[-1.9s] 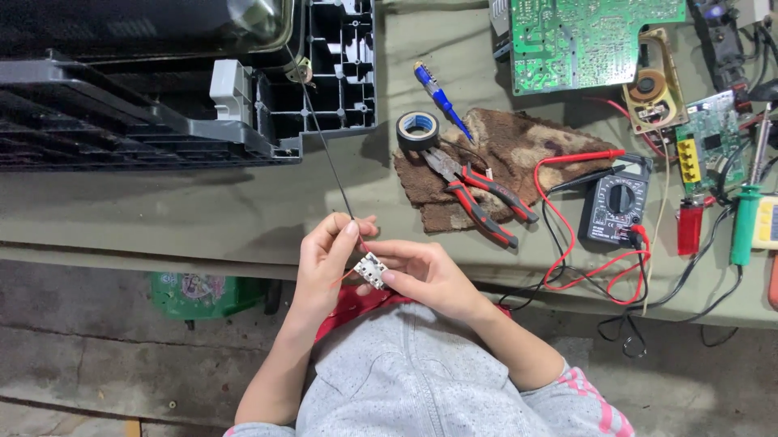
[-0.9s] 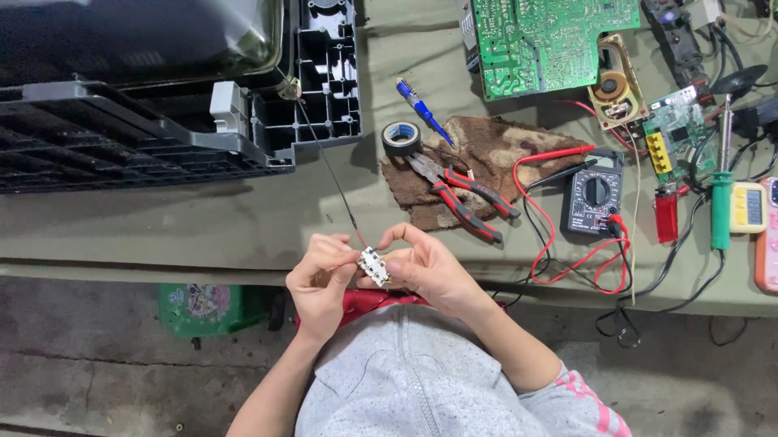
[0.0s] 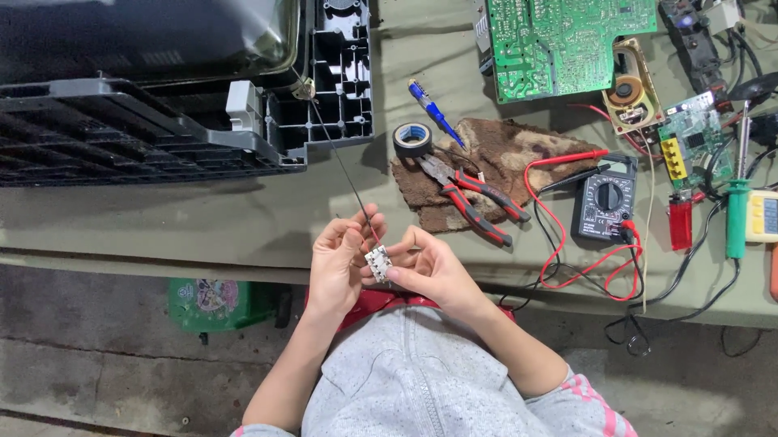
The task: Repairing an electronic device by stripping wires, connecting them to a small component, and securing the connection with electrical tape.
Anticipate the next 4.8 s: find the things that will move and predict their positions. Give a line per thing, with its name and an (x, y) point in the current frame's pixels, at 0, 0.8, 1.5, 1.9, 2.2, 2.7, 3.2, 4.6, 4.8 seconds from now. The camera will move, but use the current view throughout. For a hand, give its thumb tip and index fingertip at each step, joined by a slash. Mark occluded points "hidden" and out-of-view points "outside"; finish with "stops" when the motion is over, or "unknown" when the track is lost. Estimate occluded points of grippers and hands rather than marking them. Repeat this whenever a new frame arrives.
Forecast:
small white circuit board with short leads: (378, 263) (376, 265) (373, 272) (368, 277) (368, 277) (375, 273) (368, 261) (365, 242) (372, 245)
thin black wire with red tip: (342, 168) (338, 165) (337, 168) (336, 168) (334, 167) (340, 159) (343, 147) (337, 163) (331, 162)
left hand: (355, 227)/(359, 229) (355, 229)/(365, 220) (359, 240)/(363, 227) (359, 245)/(345, 242) (361, 244)/(343, 245) (364, 238)/(368, 237) (356, 233)/(365, 235) (361, 260)/(358, 222) (352, 245)/(356, 229)
right hand: (384, 272)/(388, 250) (379, 272)/(383, 253) (399, 217)/(378, 229) (363, 230)/(355, 227) (361, 226)/(361, 233) (358, 216)/(363, 228) (360, 210)/(361, 218) (374, 254)/(361, 219) (382, 255)/(369, 226)

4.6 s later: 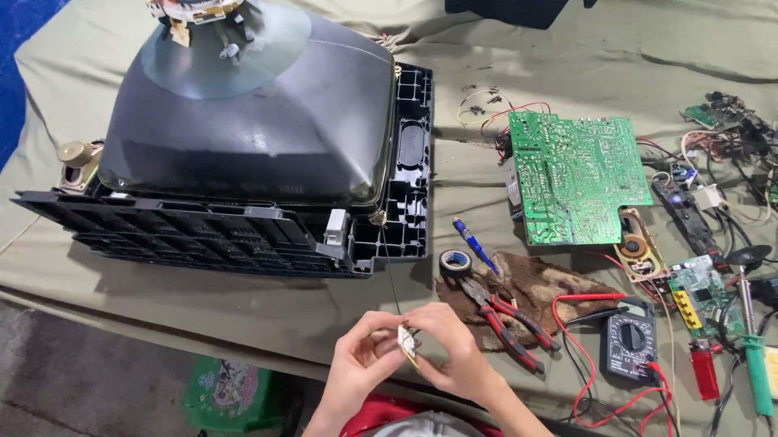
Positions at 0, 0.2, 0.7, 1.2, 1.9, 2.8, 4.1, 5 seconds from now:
small white circuit board with short leads: (407, 342) (412, 346) (442, 320) (434, 325) (449, 313) (444, 322) (434, 320) (428, 316)
thin black wire with red tip: (390, 276) (385, 274) (381, 271) (381, 263) (382, 258) (391, 269) (377, 272) (383, 269)
left hand: (402, 358)/(402, 325) (395, 344)/(400, 331) (418, 337)/(418, 321) (416, 334)/(415, 332) (421, 316)/(415, 292) (420, 323)/(424, 314) (407, 326)/(405, 321) (421, 336)/(431, 333)
right hand: (412, 354)/(407, 322) (419, 356)/(412, 329) (452, 329)/(437, 319) (441, 329)/(428, 322) (460, 318)/(444, 315) (461, 319)/(450, 303) (457, 317)/(457, 316) (446, 318)/(452, 315)

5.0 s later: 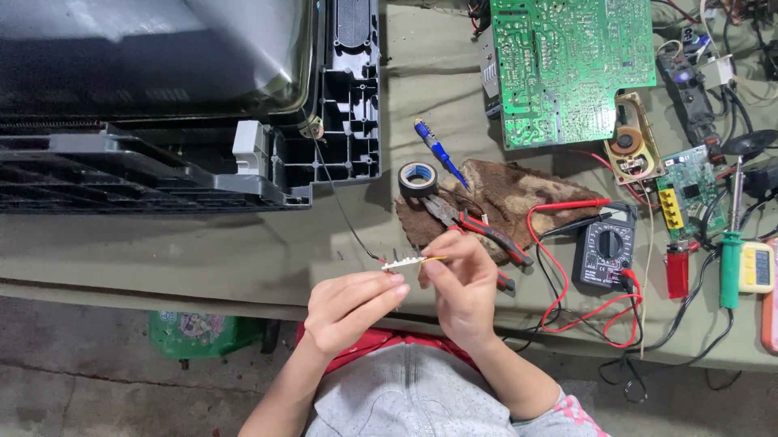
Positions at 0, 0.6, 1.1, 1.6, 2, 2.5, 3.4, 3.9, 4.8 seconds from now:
left hand: (395, 293)/(408, 289) (395, 277)/(405, 281) (401, 276)/(411, 276) (384, 266)/(386, 265) (380, 269)/(387, 270) (389, 270)/(395, 270) (388, 278)/(395, 271) (389, 279)/(393, 278) (396, 284)/(397, 269)
right hand: (425, 261)/(433, 256) (412, 269)/(409, 276) (415, 263)/(414, 270) (406, 268)/(402, 268) (410, 269)/(408, 267) (409, 270)/(406, 262) (404, 268)/(401, 270) stops

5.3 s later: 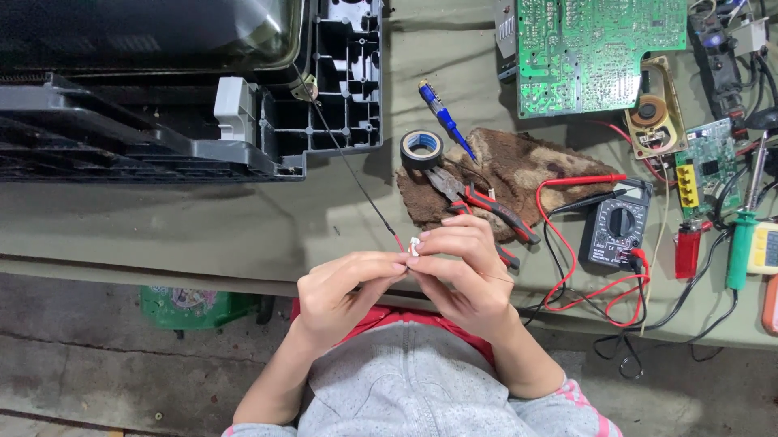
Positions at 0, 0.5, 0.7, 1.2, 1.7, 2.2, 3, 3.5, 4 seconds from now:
small white circuit board with short leads: (415, 248) (416, 248) (420, 246) (429, 242) (436, 248) (441, 249) (431, 252) (420, 255) (408, 262)
thin black wire with red tip: (355, 177) (360, 174) (360, 174) (366, 169) (370, 164) (373, 165) (367, 168) (356, 177) (350, 180)
left hand: (398, 269)/(403, 269) (397, 268)/(396, 262) (368, 262)/(374, 260) (400, 263)/(403, 257) (390, 277)/(391, 268) (401, 286)/(373, 245) (398, 283)/(349, 279) (404, 293)/(373, 317) (388, 277)/(345, 282)
right hand: (406, 258)/(405, 260) (405, 257)/(404, 259) (411, 258)/(412, 254) (409, 255)/(408, 262) (416, 262)/(412, 267) (420, 271)/(412, 282) (420, 286)/(398, 278) (407, 271)/(406, 278) (430, 270)/(420, 245)

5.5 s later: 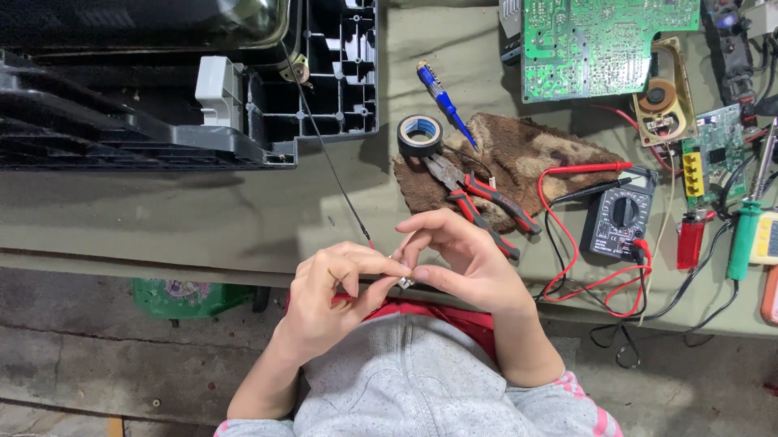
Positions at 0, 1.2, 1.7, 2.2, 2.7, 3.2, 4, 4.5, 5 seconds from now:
small white circuit board with short leads: (404, 269) (412, 264) (409, 263) (407, 261) (411, 253) (416, 255) (428, 233) stops
thin black wire with red tip: (327, 158) (361, 155) (362, 154) (363, 155) (359, 154) (359, 154) (365, 149) (356, 159) (353, 156)
left hand: (394, 270)/(358, 290) (391, 246)/(366, 280) (383, 256)/(357, 269) (382, 259)/(353, 261) (386, 253)/(352, 266) (395, 248)/(363, 287) (397, 248)/(369, 250) (405, 264)/(425, 282) (410, 255)/(400, 271)
right hand: (414, 274)/(401, 229) (407, 253)/(411, 224) (405, 254)/(417, 243) (406, 251)/(415, 252) (397, 263)/(396, 234) (402, 260)/(400, 239) (415, 243)/(409, 241) (416, 256)/(411, 258) (414, 253)/(405, 253)

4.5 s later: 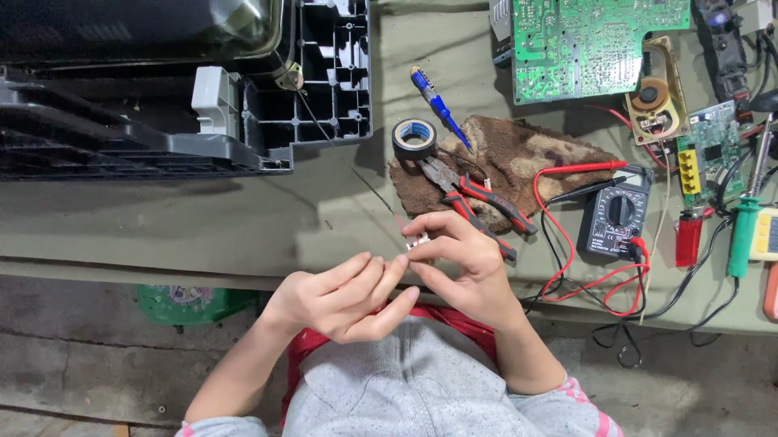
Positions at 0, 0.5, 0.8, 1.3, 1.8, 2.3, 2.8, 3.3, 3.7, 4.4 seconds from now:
thin black wire with red tip: (348, 164) (346, 160) (347, 159) (343, 159) (337, 162) (338, 165) (332, 166) stops
left hand: (397, 266)/(416, 284) (404, 257)/(393, 273) (397, 249)/(378, 265) (383, 254)/(357, 235) (389, 245)/(385, 247) (394, 249)/(391, 254) (386, 254)/(394, 252) (394, 254)/(409, 284) (391, 242)/(380, 245) (388, 249)/(370, 225)
right hand: (410, 258)/(404, 260) (407, 255)/(399, 255) (407, 254)/(401, 255) (400, 249)/(392, 249) (406, 253)/(395, 249) (408, 254)/(397, 253) (410, 252)/(402, 250) (406, 258)/(397, 258) (409, 251)/(399, 251) (410, 251)/(404, 249)

